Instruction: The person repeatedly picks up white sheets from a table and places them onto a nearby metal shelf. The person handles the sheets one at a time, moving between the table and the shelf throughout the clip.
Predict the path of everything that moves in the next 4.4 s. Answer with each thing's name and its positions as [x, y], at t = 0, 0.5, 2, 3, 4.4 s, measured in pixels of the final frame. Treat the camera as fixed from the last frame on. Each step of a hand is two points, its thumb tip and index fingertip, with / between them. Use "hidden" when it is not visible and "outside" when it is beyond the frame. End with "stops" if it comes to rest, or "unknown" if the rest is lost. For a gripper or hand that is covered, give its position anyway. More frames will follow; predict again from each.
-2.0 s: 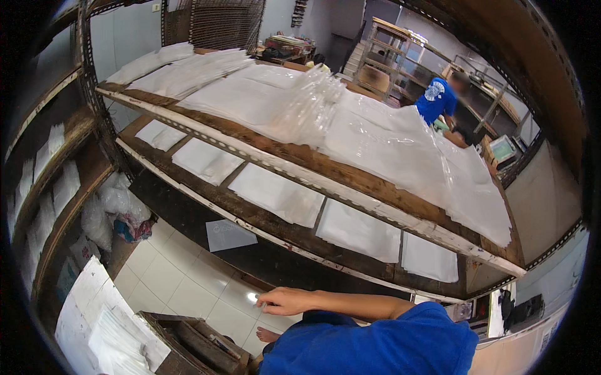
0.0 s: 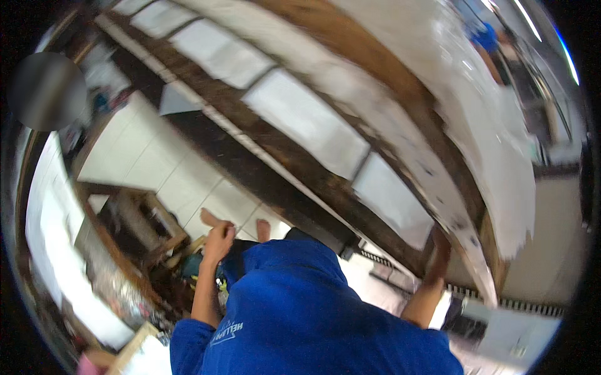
translucent white printed sheet: hidden hidden [49, 175] [329, 54] hidden
left hand: [231, 227]/[230, 225] [149, 202]/[151, 199] [72, 184]/[71, 180] [187, 200]/[183, 193] [112, 189]/[116, 187]
right hand: [442, 226]/[445, 226] [275, 146]/[272, 136] [104, 170]/[101, 149] [390, 78]/[392, 75] [226, 54]/[224, 50]

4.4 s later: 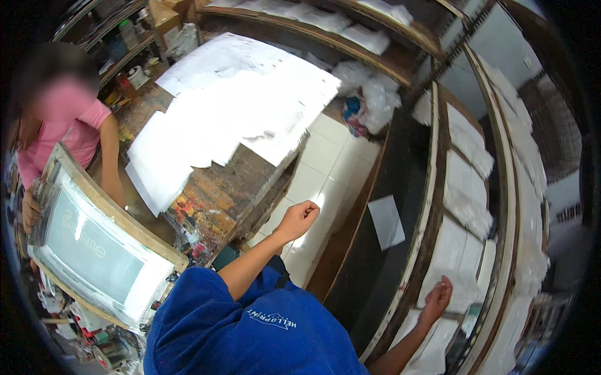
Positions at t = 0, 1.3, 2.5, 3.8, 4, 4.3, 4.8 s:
translucent white printed sheet: hidden [226, 82] [423, 243] hidden hidden hidden hidden
left hand: [318, 211]/[316, 210] [209, 94]/[201, 85] [374, 227]/[384, 222] [356, 217]/[359, 212] [354, 212]/[357, 208] [357, 189]/[357, 186] [271, 111]/[270, 108]
right hand: [439, 285]/[441, 279] [355, 197]/[357, 194] [432, 277]/[435, 276] outside [430, 359]/[431, 358] [417, 251]/[417, 249] [344, 188]/[345, 187]

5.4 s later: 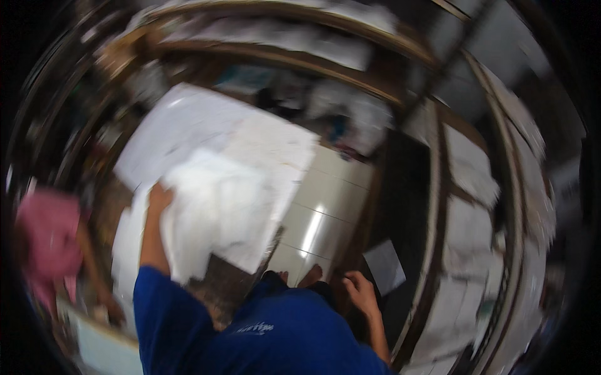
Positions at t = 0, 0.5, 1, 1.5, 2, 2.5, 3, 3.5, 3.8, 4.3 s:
translucent white printed sheet: [173, 169] [261, 152] [364, 264] [455, 284] hidden hidden hidden hidden hidden hidden
left hand: [171, 188]/[161, 179] [248, 182]/[254, 175] [342, 289]/[351, 283] [336, 270]/[340, 263] [338, 265]/[341, 258] [340, 264]/[340, 256] [329, 262]/[326, 256] [283, 236]/[281, 229] [258, 210]/[255, 206] [167, 186]/[162, 192]
right hand: [346, 281]/[348, 275] [338, 270]/[348, 253] [353, 276]/[345, 275] [468, 330]/[467, 331] [461, 350]/[459, 352] [478, 319]/[478, 319] [407, 215]/[405, 210] [373, 212]/[371, 209] [375, 198]/[374, 197] [359, 198]/[359, 197]

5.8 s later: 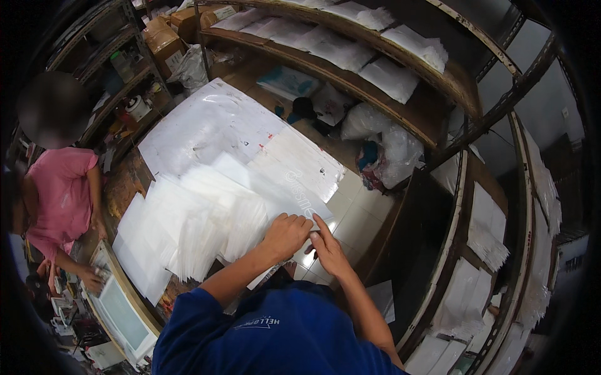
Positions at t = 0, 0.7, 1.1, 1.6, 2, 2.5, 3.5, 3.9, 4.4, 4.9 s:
translucent white printed sheet: [289, 194] [322, 231] [341, 236] [349, 237] [347, 238] [360, 239] [426, 301] [413, 367] hidden hidden
translucent white printed sheet: hidden hidden hidden hidden hidden hidden hidden [270, 101] [346, 160] [387, 230]
left hand: [305, 232]/[304, 228] [318, 215]/[332, 216] [327, 209]/[341, 204] [328, 203]/[348, 202] [311, 201]/[334, 204] [256, 211]/[262, 201] [194, 124]/[186, 115] [256, 117]/[253, 114] [315, 154]/[313, 149] [362, 245]/[366, 241]
right hand: [315, 233]/[313, 219] [352, 257]/[349, 254] [367, 274]/[365, 271] [373, 276]/[372, 272] [374, 272]/[373, 269] [383, 266]/[383, 262] [436, 331]/[440, 328] outside outside [390, 266]/[398, 253]

